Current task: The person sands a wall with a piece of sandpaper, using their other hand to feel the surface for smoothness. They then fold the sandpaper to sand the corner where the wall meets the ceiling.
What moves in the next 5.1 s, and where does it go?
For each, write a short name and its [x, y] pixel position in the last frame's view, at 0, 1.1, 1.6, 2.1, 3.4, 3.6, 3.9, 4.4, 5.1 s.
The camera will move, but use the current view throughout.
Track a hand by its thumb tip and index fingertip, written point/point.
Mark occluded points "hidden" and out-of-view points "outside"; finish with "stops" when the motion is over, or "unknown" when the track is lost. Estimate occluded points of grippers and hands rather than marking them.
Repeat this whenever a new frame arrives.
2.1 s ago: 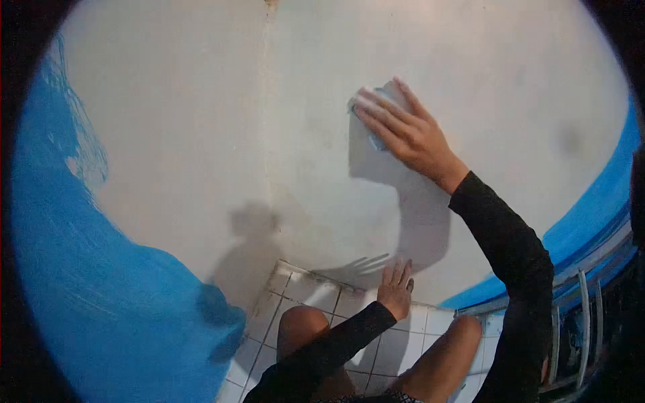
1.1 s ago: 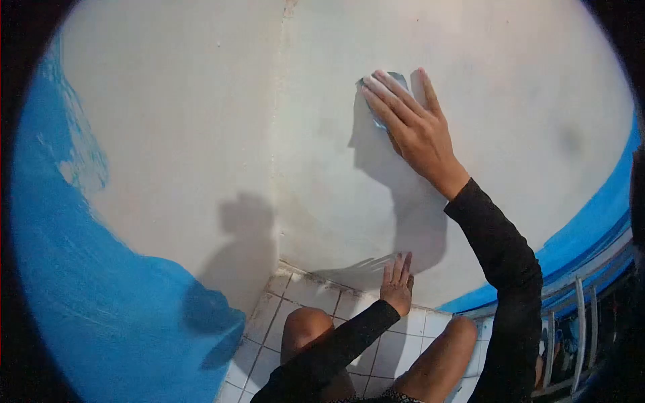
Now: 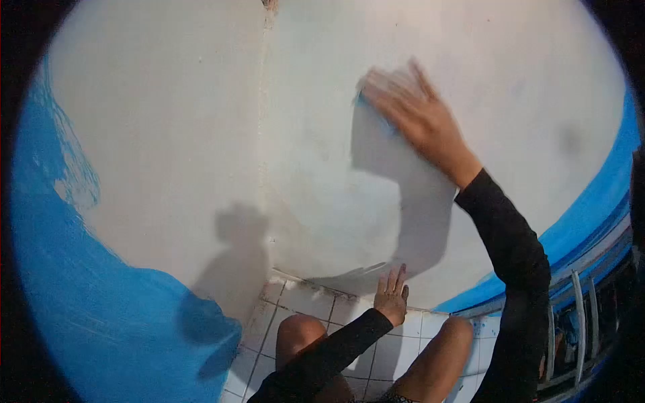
light blue sandpaper piece: [381, 103] [374, 98] [376, 129] [363, 203] [381, 178] [368, 160] [359, 118] [340, 100] [328, 116]
left hand: [405, 307]/[404, 287] [401, 312]/[402, 288] [409, 300]/[410, 265] [404, 301]/[406, 266] [415, 297]/[409, 270] [413, 298]/[410, 267] [407, 293]/[403, 261] [409, 300]/[407, 266] [407, 289]/[399, 254]
right hand: [388, 112]/[367, 94] [383, 108]/[362, 88] [390, 145]/[377, 124] [382, 211]/[365, 197] [393, 190]/[381, 175] [382, 178]/[370, 159] [376, 140]/[363, 118] [357, 124]/[342, 105] [354, 134]/[339, 117]

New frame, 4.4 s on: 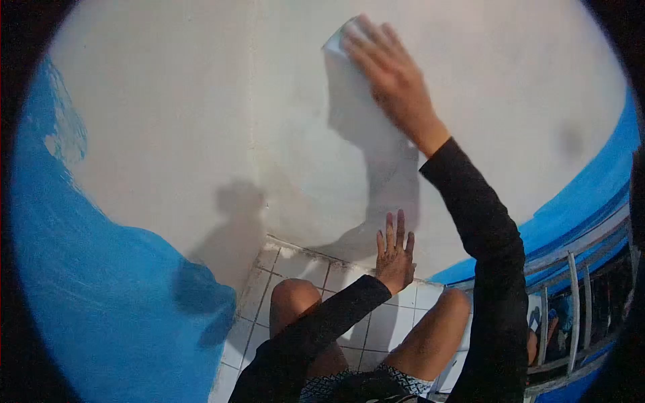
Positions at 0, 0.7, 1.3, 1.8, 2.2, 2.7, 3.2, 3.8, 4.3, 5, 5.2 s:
light blue sandpaper piece: [345, 39] [331, 56] [314, 181] [301, 174] [297, 77] [282, 168] [314, 172] [314, 168] [325, 175] [318, 166] [326, 166]
left hand: [413, 267]/[411, 230] [411, 256]/[403, 217] [391, 276]/[384, 249] [390, 289]/[382, 271] [395, 294]/[387, 277] [391, 291]/[384, 278] [391, 288]/[388, 276] [351, 229]/[344, 228] [327, 188]/[324, 168] [313, 173]/[320, 155] [321, 179]/[325, 155]
right hand: [363, 66]/[347, 43] [359, 77]/[343, 56] [320, 196]/[312, 179] [317, 192]/[306, 177] [312, 101]/[303, 86] [296, 178]/[285, 166] [332, 185]/[321, 172] [333, 178]/[319, 165] [338, 185]/[332, 175] [407, 259]/[399, 248] [415, 273]/[406, 265]

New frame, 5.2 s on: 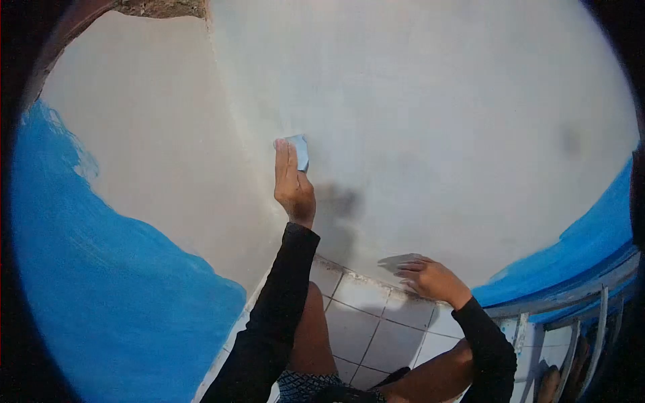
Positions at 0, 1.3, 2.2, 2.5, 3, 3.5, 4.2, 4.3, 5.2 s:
light blue sandpaper piece: [295, 152] [320, 156] [310, 154] [284, 145] [275, 145] [264, 147] [280, 136] [297, 140] [285, 125]
left hand: [294, 166]/[291, 141] [312, 168]/[308, 144] [310, 163]/[304, 143] [293, 158]/[282, 141] [284, 152]/[276, 144] [279, 153]/[280, 153] [291, 144]/[292, 148] [307, 152]/[298, 139] [298, 136]/[285, 125]

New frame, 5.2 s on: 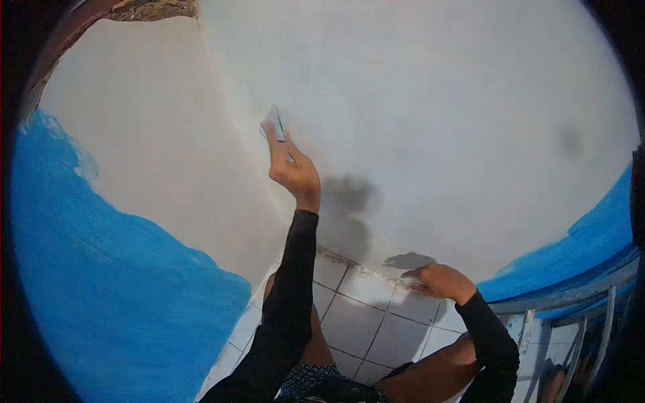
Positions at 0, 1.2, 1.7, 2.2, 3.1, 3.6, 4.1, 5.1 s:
light blue sandpaper piece: [273, 124] [308, 150] [309, 146] [306, 146] [306, 150] [287, 137] [289, 135] [278, 134]
left hand: [286, 134]/[274, 123] [311, 162]/[305, 146] [318, 160]/[308, 139] [313, 164]/[308, 145] [319, 169]/[307, 146] [299, 152]/[291, 136] [298, 146]/[290, 135] [286, 146]/[278, 138]

